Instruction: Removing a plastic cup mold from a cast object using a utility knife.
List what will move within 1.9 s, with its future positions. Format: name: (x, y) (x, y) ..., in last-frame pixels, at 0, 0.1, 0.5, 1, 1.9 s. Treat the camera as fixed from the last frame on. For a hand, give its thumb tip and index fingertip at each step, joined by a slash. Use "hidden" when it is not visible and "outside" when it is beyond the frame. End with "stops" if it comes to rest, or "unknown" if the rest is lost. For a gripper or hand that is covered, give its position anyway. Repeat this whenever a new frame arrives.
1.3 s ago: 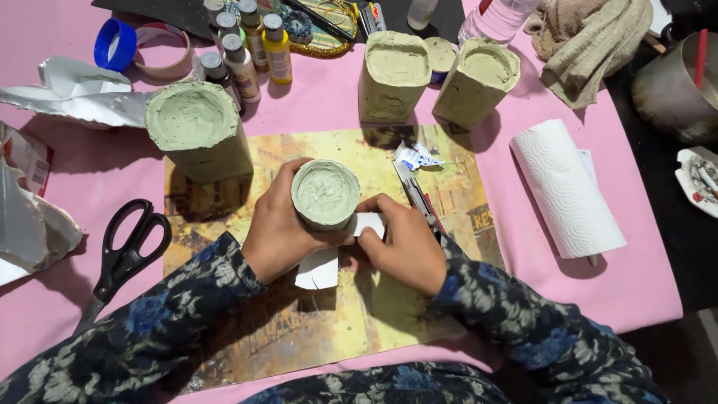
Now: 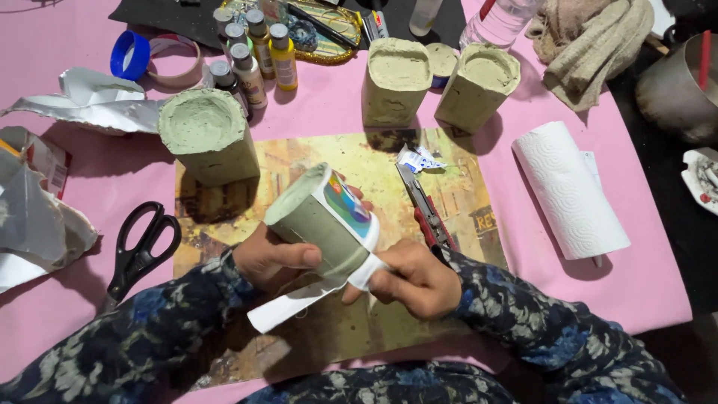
round green cast in a cut plastic cup mold: (321, 222) (319, 228) (325, 238) (331, 219) (330, 221)
left hand: (321, 256)/(341, 182) (317, 268)/(341, 183) (330, 286)/(337, 201) (335, 261)/(332, 180) (340, 262)/(332, 183)
right hand: (371, 275)/(355, 293) (371, 294)/(348, 303) (363, 298)/(358, 187) (349, 260)/(354, 193) (346, 278)/(346, 210)

